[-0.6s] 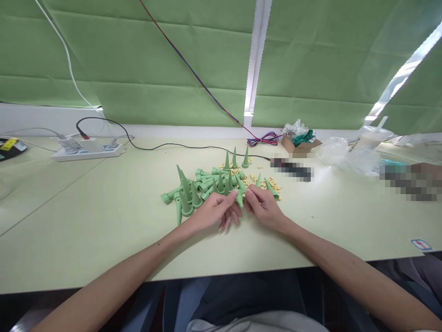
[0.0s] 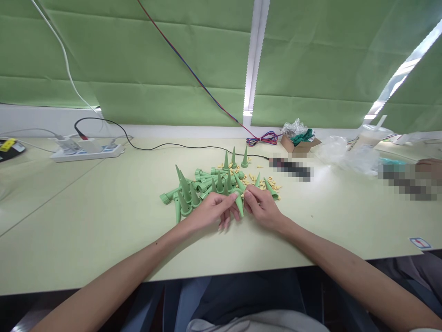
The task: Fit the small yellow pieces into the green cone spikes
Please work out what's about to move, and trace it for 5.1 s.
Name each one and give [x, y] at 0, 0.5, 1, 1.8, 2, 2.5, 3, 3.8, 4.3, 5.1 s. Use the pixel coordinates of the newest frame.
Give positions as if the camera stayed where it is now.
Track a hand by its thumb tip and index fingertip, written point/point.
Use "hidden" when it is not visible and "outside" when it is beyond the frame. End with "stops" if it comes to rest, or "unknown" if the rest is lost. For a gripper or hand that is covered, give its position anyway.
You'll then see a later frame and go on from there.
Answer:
green cone spike: [240, 203] [241, 206] [241, 205] [239, 196] [238, 197] [238, 199] [239, 194] [239, 195] [242, 189] [238, 200]
left hand: [239, 194]/[238, 220] [241, 203]/[229, 220] [243, 205]/[226, 214] [233, 186]/[241, 218] [235, 187]/[245, 217] [236, 190]/[240, 214] [242, 204]/[240, 203] [239, 203]/[239, 199] [237, 196]/[232, 212] [237, 195]/[233, 216]
right hand: [245, 193]/[250, 207] [245, 191]/[251, 209] [246, 190]/[253, 211] [249, 191]/[254, 205] [247, 193]/[253, 207] [247, 194]/[249, 205] [246, 194]/[255, 206] [247, 190]/[255, 206] [252, 186]/[255, 200] [245, 195]/[249, 207]

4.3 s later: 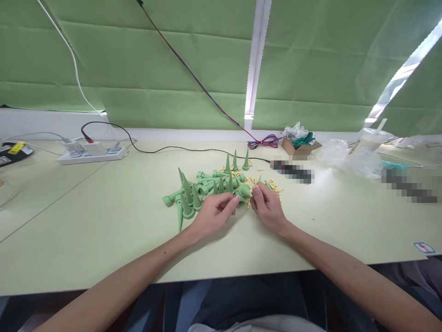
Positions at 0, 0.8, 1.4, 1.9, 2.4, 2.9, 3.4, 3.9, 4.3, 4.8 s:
green cone spike: [244, 192] [240, 203] [244, 208] [241, 198] [242, 197] [240, 201] [240, 198] hidden hidden hidden
small yellow plastic piece: [251, 193] [245, 197] [247, 199] [246, 198] [246, 198] [245, 197] [243, 202] [241, 206] stops
left hand: [239, 198]/[234, 214] [239, 197]/[235, 218] [246, 207]/[234, 214] [242, 208]/[244, 196] [236, 190]/[237, 214] [240, 195]/[239, 211] [244, 202]/[233, 210] [241, 199]/[241, 210] [243, 200]/[239, 214] [242, 200]/[239, 214]
right hand: [254, 188]/[257, 203] [247, 197]/[250, 209] [249, 193]/[255, 211] [249, 192]/[255, 212] [250, 193]/[254, 208] [246, 197]/[253, 211] [244, 193]/[253, 210] [234, 211]/[253, 216] [233, 209]/[251, 217] [233, 207]/[249, 217]

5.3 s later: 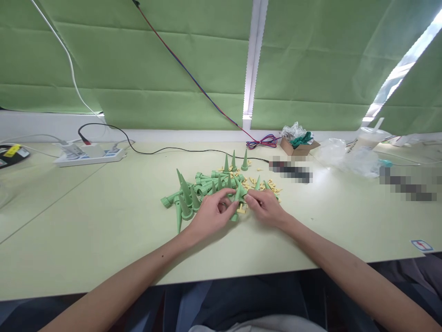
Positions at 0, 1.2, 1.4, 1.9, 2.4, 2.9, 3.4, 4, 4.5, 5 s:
small yellow plastic piece: hidden hidden hidden hidden hidden hidden [249, 188] [238, 194] stops
left hand: [239, 202]/[238, 196] [235, 199]/[226, 213] [234, 200]/[225, 213] [235, 201]/[225, 214] [236, 201]/[228, 215] [236, 203]/[228, 216] [236, 203]/[229, 216] [235, 201]/[237, 206] [235, 202]/[238, 206] [234, 200]/[238, 195]
right hand: [244, 197]/[257, 208] [253, 182]/[254, 185] [255, 188]/[250, 185] [251, 196]/[248, 191] [251, 195]/[248, 193] [251, 195]/[248, 195] [251, 190]/[249, 191] [243, 195]/[240, 196] [240, 199]/[237, 198] [243, 195]/[240, 195]

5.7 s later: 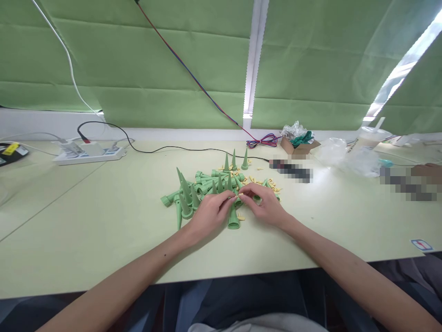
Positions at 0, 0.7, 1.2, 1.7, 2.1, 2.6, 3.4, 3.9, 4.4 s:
green cone spike: [233, 219] [234, 221] [236, 222] [236, 219] [234, 212] [235, 204] [233, 207] [228, 199] [221, 190]
small yellow plastic piece: [241, 217] [242, 218] [243, 219] [245, 218] [242, 214] [242, 212] [242, 210] [239, 201] [233, 194]
small yellow plastic piece: [238, 196] [245, 185] stops
left hand: [233, 198]/[237, 204] [241, 208]/[237, 211] [244, 213]/[240, 219] [241, 213]/[243, 216] [240, 208]/[239, 207] [241, 211]/[240, 183] [242, 211]/[237, 214] [238, 200]/[235, 206] [231, 190]/[228, 195]
right hand: [242, 196]/[240, 197] [247, 187]/[245, 190] stops

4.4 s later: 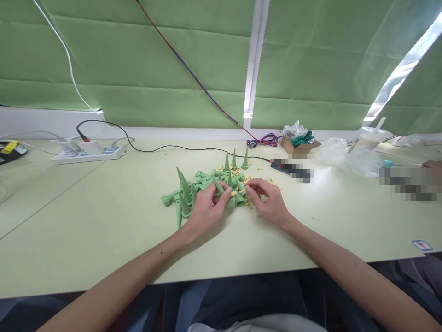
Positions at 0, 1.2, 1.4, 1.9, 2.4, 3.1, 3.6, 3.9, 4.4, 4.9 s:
small yellow plastic piece: [233, 194] [235, 198] [235, 198] stops
small yellow plastic piece: [246, 185] [240, 196] [240, 197] [239, 198] stops
left hand: [231, 190]/[228, 195] [235, 193]/[231, 199] [235, 193]/[231, 199] [236, 195]/[233, 200] stops
right hand: [247, 189]/[245, 190] [242, 198]/[239, 197] [241, 198]/[238, 198] [240, 199]/[237, 200] [240, 198]/[241, 204] [238, 200]/[238, 199] [238, 202]/[240, 205] [239, 201]/[245, 209] [238, 201]/[241, 205] [238, 203]/[245, 209]

